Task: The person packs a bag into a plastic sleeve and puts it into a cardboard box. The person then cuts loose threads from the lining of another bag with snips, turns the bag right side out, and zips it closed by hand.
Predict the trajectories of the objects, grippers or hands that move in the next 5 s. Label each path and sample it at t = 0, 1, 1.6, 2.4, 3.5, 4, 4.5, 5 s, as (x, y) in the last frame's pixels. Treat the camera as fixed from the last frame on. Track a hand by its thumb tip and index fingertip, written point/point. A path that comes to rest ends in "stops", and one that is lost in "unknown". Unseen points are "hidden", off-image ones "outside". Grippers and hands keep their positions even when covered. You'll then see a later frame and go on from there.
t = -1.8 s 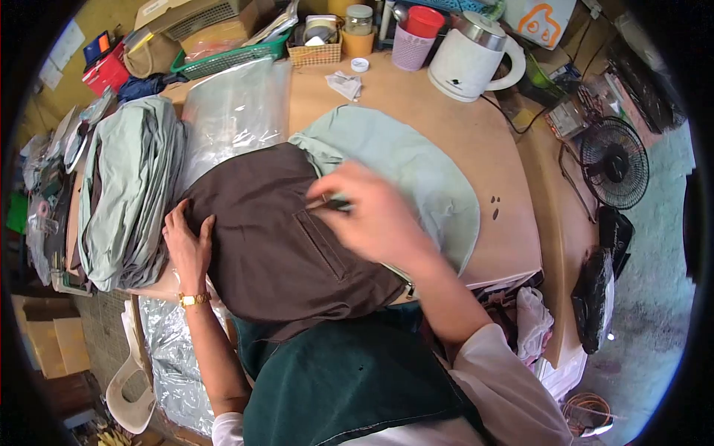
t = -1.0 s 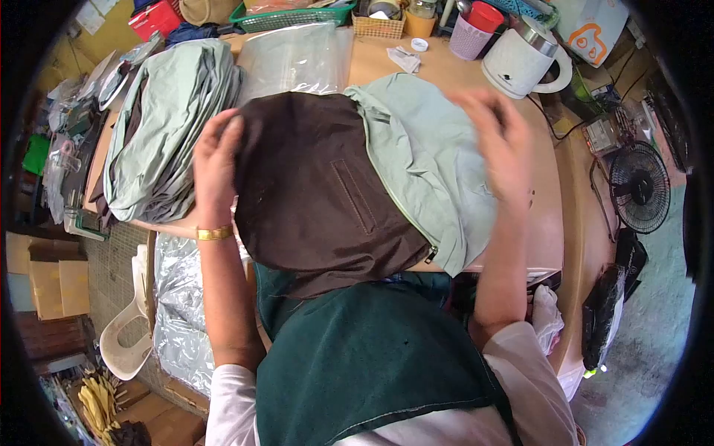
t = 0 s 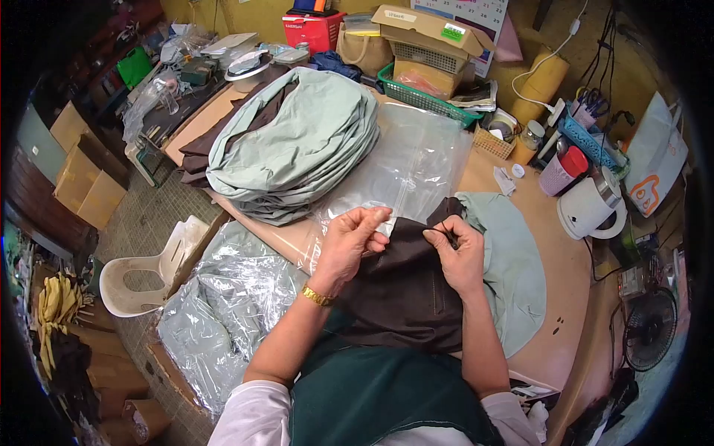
mint green bag with brown lining: (435, 281) (441, 304) (435, 307) (452, 280) (445, 297) (449, 281) (475, 274) (490, 275)
black thread snips: (450, 236) (435, 226) (428, 228) (461, 223) (440, 221) (477, 216) (489, 236) (454, 205)
left hand: (381, 212)/(388, 216) (398, 211)/(404, 215) (404, 214)/(410, 222) (390, 199)/(388, 193) (414, 209)/(415, 220) (320, 181)/(333, 171) (389, 247)/(388, 252) (393, 225)/(388, 218)
right hand: (425, 232)/(436, 239) (433, 241)/(442, 219) (433, 237)/(441, 233) (440, 214)/(450, 222) (444, 231)/(450, 218) (457, 204)/(451, 201) (486, 236)/(489, 226) (442, 200)/(452, 200)

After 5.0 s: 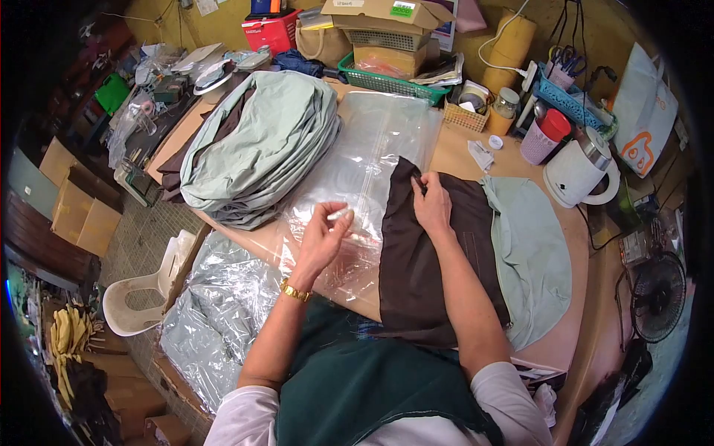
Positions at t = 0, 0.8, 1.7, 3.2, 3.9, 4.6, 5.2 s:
mint green bag with brown lining: (471, 256) (473, 243) (455, 246) (454, 253) (457, 254) (457, 253) (450, 250)
black thread snips: (423, 186) (442, 185) (439, 187) (424, 197) (393, 204) (440, 188) (399, 203)
left hand: (354, 215)/(350, 209) (357, 191)/(364, 194) (354, 195)/(354, 202) (358, 196)/(358, 204) (363, 196)/(362, 205) (370, 218)/(367, 221) (364, 201)/(366, 206)
right hand: (409, 183)/(421, 181) (430, 172)/(441, 179) (419, 178)/(433, 179) (391, 195)/(410, 173) (394, 211)/(399, 198) (428, 179)/(438, 184) (399, 207)/(405, 193)

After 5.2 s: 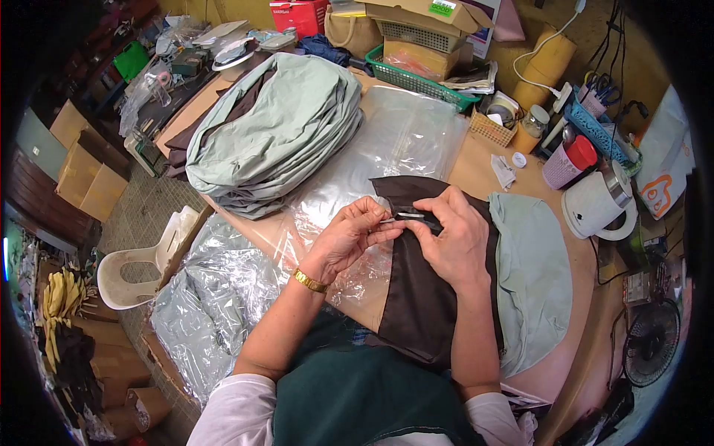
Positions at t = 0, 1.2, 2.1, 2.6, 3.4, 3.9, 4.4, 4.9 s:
mint green bag with brown lining: (463, 274) (461, 273) (470, 272) (462, 269) (459, 268) (462, 271) (453, 268) (446, 273)
black thread snips: (417, 217) (449, 204) (490, 211) (472, 206) (393, 232) (405, 225) (390, 229) (426, 216)
left hand: (379, 209)/(381, 214) (349, 212)/(343, 214) (428, 228)/(411, 215) (380, 233)/(372, 241) (372, 227)/(377, 241) (371, 226)/(378, 237) (354, 214)/(361, 224) (363, 219)/(366, 233)
right hand: (416, 221)/(425, 208) (443, 204)/(453, 203) (486, 197)/(485, 208) (462, 198)/(470, 206) (395, 239)/(404, 231) (402, 233)/(413, 222) (388, 234)/(396, 220) (396, 216)/(418, 187)

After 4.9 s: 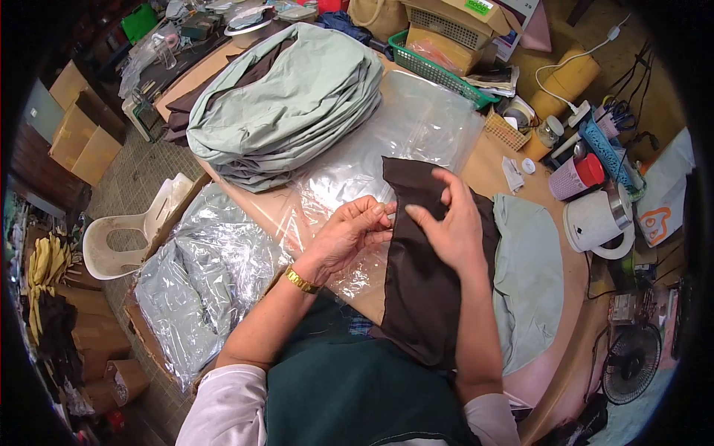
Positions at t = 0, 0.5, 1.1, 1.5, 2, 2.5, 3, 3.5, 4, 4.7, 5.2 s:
mint green bag with brown lining: (460, 270) (466, 269) (490, 260) (487, 261) (489, 261) (487, 261) (489, 265) (485, 264) (486, 275) stops
black thread snips: (444, 210) (469, 188) (538, 186) (535, 186) (537, 186) (533, 184) (532, 184) (516, 181) (486, 193) (484, 186) (496, 184)
left hand: (381, 205)/(382, 220) (298, 163)/(303, 158) (320, 158)/(310, 156) (453, 188)/(448, 162) (412, 159)/(403, 175) (452, 182)/(448, 190) (452, 183)/(451, 186) (426, 172)/(429, 184) (426, 173)/(433, 187) (433, 182)/(435, 194) (428, 205)/(422, 210)
right hand: (414, 205)/(439, 179) (457, 175)/(459, 185) (528, 166)/(523, 179) (526, 165)/(520, 179) (526, 165)/(521, 178) (524, 166)/(518, 175) (524, 165)/(517, 177) (504, 164)/(503, 177) (478, 193)/(492, 179) (456, 189)/(465, 200) (469, 179)/(482, 196)

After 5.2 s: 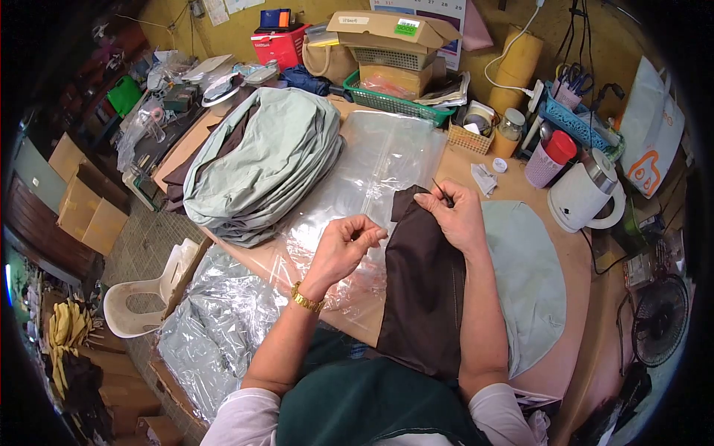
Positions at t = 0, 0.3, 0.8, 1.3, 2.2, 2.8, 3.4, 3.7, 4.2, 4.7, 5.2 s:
mint green bag with brown lining: (453, 284) (452, 287) (451, 296) (449, 284) (463, 273) (481, 270) (483, 266) (478, 266) (480, 264) (478, 261) (472, 254)
black thread snips: (444, 195) (426, 197) (407, 229) (436, 196) (487, 188) (528, 181) (441, 244) (423, 243) (439, 250) (434, 259) (408, 263)
left hand: (384, 230)/(382, 236) (373, 224)/(375, 231) (373, 225)/(375, 231) (349, 215)/(360, 224) (418, 235)/(415, 248) (432, 265)/(426, 266) (352, 251)/(343, 260) (387, 240)/(377, 230) (385, 298)/(367, 267) (384, 252)/(379, 262) (372, 244)/(379, 255)
right hand: (416, 198)/(435, 209) (409, 204)/(425, 199) (407, 236)/(411, 222) (413, 200)/(418, 205) (459, 179)/(473, 190) (506, 162)/(514, 171) (440, 244)/(446, 240) (422, 246)/(428, 239) (438, 249)/(443, 242) (428, 256)/(433, 250) (407, 269)/(415, 257)

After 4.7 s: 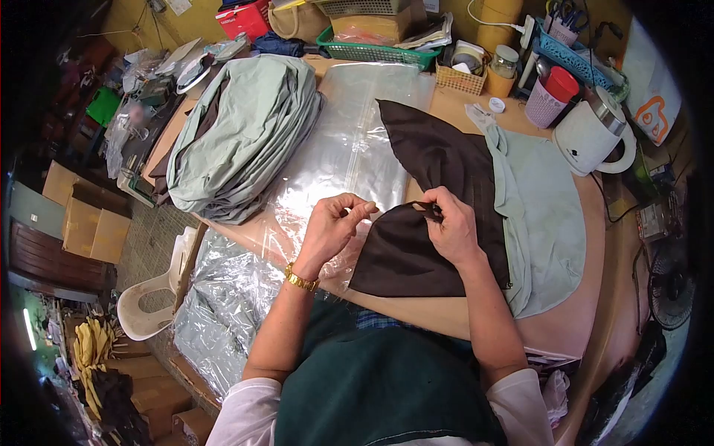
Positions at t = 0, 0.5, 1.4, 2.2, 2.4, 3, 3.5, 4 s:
mint green bag with brown lining: (482, 210) (474, 202) (475, 207) (461, 204) stops
black thread snips: (432, 211) (401, 218) (434, 199) (378, 233) (383, 230) (379, 233) (375, 240) (417, 199)
left hand: (375, 208)/(372, 219) (359, 201)/(370, 213) (381, 224)/(372, 215) (358, 223)/(350, 238) (358, 224)/(349, 238) (358, 223)/(346, 235) (354, 223)/(343, 234) (371, 208)/(357, 194)
right hand: (425, 208)/(429, 200) (401, 225)/(408, 211) (421, 197)/(435, 183) (378, 238)/(386, 228) (380, 236)/(390, 226) (379, 237)/(391, 228) (376, 242)/(388, 233) (398, 200)/(416, 185)

